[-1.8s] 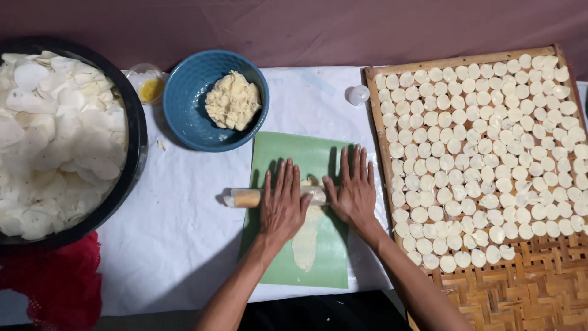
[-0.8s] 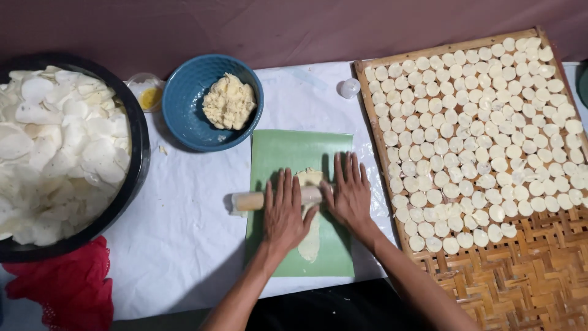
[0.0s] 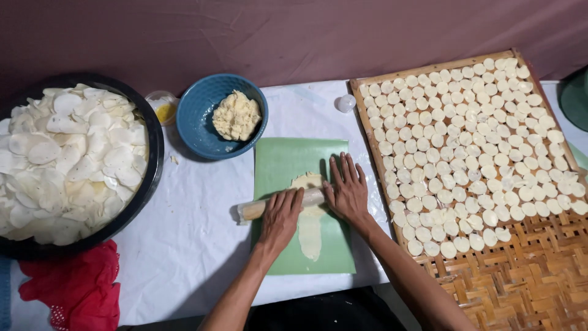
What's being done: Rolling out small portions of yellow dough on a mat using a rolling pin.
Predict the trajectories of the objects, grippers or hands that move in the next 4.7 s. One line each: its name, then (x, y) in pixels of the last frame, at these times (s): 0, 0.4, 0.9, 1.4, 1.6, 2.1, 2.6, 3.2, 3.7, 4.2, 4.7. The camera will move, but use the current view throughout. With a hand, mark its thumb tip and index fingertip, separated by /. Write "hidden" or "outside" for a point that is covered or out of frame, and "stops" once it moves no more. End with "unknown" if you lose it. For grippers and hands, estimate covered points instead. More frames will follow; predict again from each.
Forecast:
plastic-wrapped wooden rolling pin: (303, 200) (300, 191) (303, 196) (309, 213) (308, 215) (293, 203) (275, 194) (280, 194) (288, 196) (303, 212) (309, 220)
green mat: (303, 206) (303, 206) (303, 206) (303, 206) (307, 192) (291, 210) stops
flattened yellow dough sheet: (311, 218) (311, 218) (311, 218) (311, 218) (322, 187) (301, 209) stops
left hand: (302, 205)/(303, 188) (296, 175)/(279, 161) (305, 181)/(282, 162) (304, 227)/(294, 203) (303, 230)/(293, 210) (297, 216)/(275, 197) (274, 189)/(250, 176) (284, 192)/(256, 182) (270, 176)/(238, 168) (309, 213)/(282, 202) (323, 234)/(294, 220)
right hand: (324, 181)/(330, 157) (320, 155)/(340, 132) (323, 165)/(336, 143) (340, 174)/(344, 150) (338, 145)/(338, 124) (314, 182)/(312, 154) (285, 167)/(283, 138) (290, 167)/(290, 138) (291, 147)/(294, 124) (319, 188)/(319, 159) (333, 197)/(334, 169)

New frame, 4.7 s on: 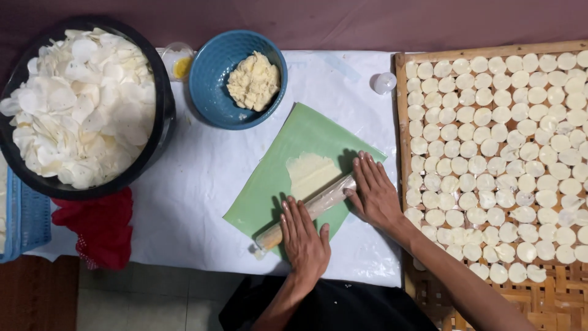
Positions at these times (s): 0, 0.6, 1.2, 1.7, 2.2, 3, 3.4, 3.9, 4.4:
plastic-wrapped wooden rolling pin: (314, 207) (315, 204) (300, 174) (300, 187) (291, 168) (289, 168) (290, 177) (290, 175) (275, 174)
green mat: (305, 189) (305, 189) (305, 189) (305, 189) (305, 189) (305, 189) (305, 189) (316, 184) (325, 180)
flattened yellow dough sheet: (311, 184) (311, 184) (311, 184) (311, 184) (311, 184) (311, 184) (311, 184) (320, 188) (331, 179)
left hand: (326, 224)/(299, 203) (322, 214)/(302, 194) (295, 163)/(266, 144) (306, 192)/(281, 174) (278, 162)/(254, 150) (272, 158)/(245, 149) (290, 180)/(264, 166) (284, 193)/(270, 185) (277, 190)/(262, 188)
right hand: (346, 190)/(357, 158) (334, 178)/(341, 144) (302, 132)/(315, 99) (317, 163)/(325, 132) (291, 133)/(306, 104) (285, 126)/(301, 105) (309, 135)/(315, 116) (361, 164)/(392, 151) (287, 90)/(289, 67)

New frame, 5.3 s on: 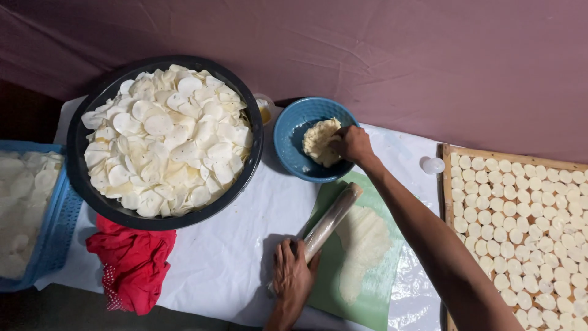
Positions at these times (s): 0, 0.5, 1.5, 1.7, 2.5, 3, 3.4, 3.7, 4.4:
plastic-wrapped wooden rolling pin: (320, 234) (317, 232) (318, 252) (322, 255) (328, 255) (321, 244) (338, 237) (338, 221) (363, 212)
small yellow dough piece: hidden (353, 151) (349, 255) (353, 256) (355, 257) (375, 240) (377, 230) (369, 216) (369, 226)
left hand: (317, 253)/(301, 245) (316, 250)/(301, 249) (332, 271)/(307, 275) (334, 272)/(313, 278) (339, 273)/(318, 280) (328, 267)/(315, 275) (343, 265)/(323, 266) (335, 249)/(318, 241) (350, 222)/(360, 204)
right hand: (333, 145)/(337, 140) (351, 156)/(358, 143) (347, 251)/(350, 239) (354, 250)/(354, 237) (357, 257)/(347, 238) (367, 246)/(371, 223) (367, 235)/(378, 224) (357, 221)/(371, 217) (360, 226)/(364, 226)

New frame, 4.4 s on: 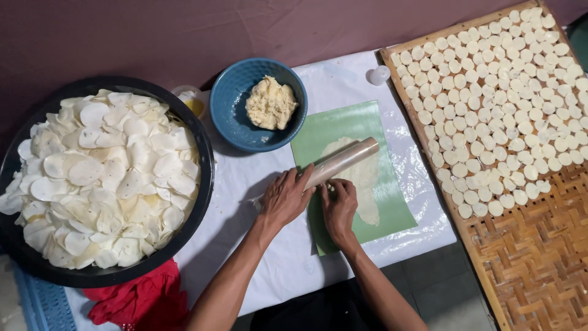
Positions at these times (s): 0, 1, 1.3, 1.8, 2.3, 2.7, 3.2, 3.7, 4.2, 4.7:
plastic-wrapped wooden rolling pin: (318, 174) (315, 178) (312, 170) (313, 175) (314, 182) (314, 181) (311, 171) (316, 183) (317, 194) (319, 204)
left hand: (311, 189)/(311, 168) (310, 182)/(299, 161) (299, 159)/(284, 145) (303, 170)/(286, 154) (306, 183)/(289, 163) (306, 184)/(287, 166) (298, 164)/(283, 149) (297, 170)/(283, 155) (305, 197)/(291, 178) (309, 217)/(296, 195)
right hand: (322, 186)/(326, 184) (333, 158)/(345, 134) (323, 134)/(342, 111) (321, 146)/(340, 121) (324, 164)/(336, 134) (322, 164)/(337, 137) (318, 138)/(335, 112) (331, 147)/(351, 124) (332, 177)/(344, 151) (337, 196)/(349, 170)

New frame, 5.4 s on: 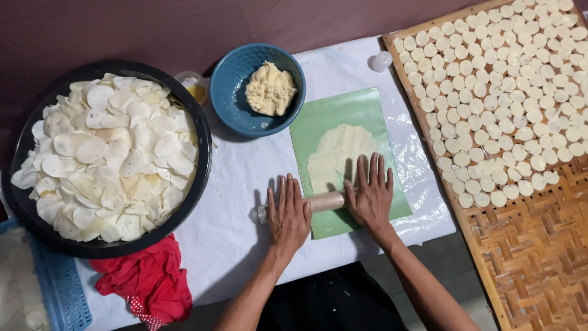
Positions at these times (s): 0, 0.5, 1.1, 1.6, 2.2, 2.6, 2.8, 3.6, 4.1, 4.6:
small yellow dough piece: hidden hidden hidden hidden hidden hidden hidden (274, 73) (322, 131) (339, 163)
left hand: (307, 201)/(296, 180) (307, 182)/(292, 161) (309, 179)/(288, 158) (310, 202)/(290, 186) (308, 200)/(290, 187) (306, 196)/(290, 186) (307, 197)/(288, 185) (325, 203)/(290, 182) (320, 213)/(312, 193) (322, 211)/(314, 192)
right hand: (344, 182)/(359, 157) (340, 169)/(357, 145) (337, 165)/(352, 139) (331, 168)/(334, 156) (270, 103)/(280, 94) (274, 103)/(278, 100) (280, 95)/(275, 83) (279, 82)/(274, 78) (325, 140)/(320, 132) (345, 167)/(340, 168)

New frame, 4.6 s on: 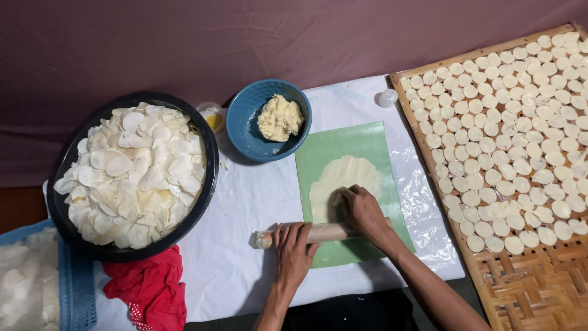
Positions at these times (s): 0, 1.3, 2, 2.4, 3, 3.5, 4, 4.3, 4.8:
plastic-wrapped wooden rolling pin: (324, 233) (319, 195) (314, 211) (317, 208) (318, 216) (314, 184) (320, 206) (314, 186) (316, 200)
green mat: (351, 194) (351, 194) (351, 194) (351, 194) (351, 194) (340, 163) stops
flattened yellow dough sheet: (347, 190) (347, 190) (347, 190) (347, 190) (347, 190) (333, 165) stops
left hand: (318, 244)/(311, 224) (320, 203)/(303, 179) (323, 238)/(300, 209) (312, 185)/(298, 172) (321, 224)/(313, 206) (316, 179)/(305, 173) (323, 226)/(310, 201) (314, 181)/(298, 161) (323, 209)/(307, 184)
right hand: (345, 201)/(340, 202) (351, 177)/(356, 152) (346, 210)/(355, 183) (339, 173)/(354, 153) (341, 193)/(349, 167) (340, 156)/(358, 131) (352, 197)/(364, 170) (338, 161)/(347, 138) (348, 189)/(358, 163)

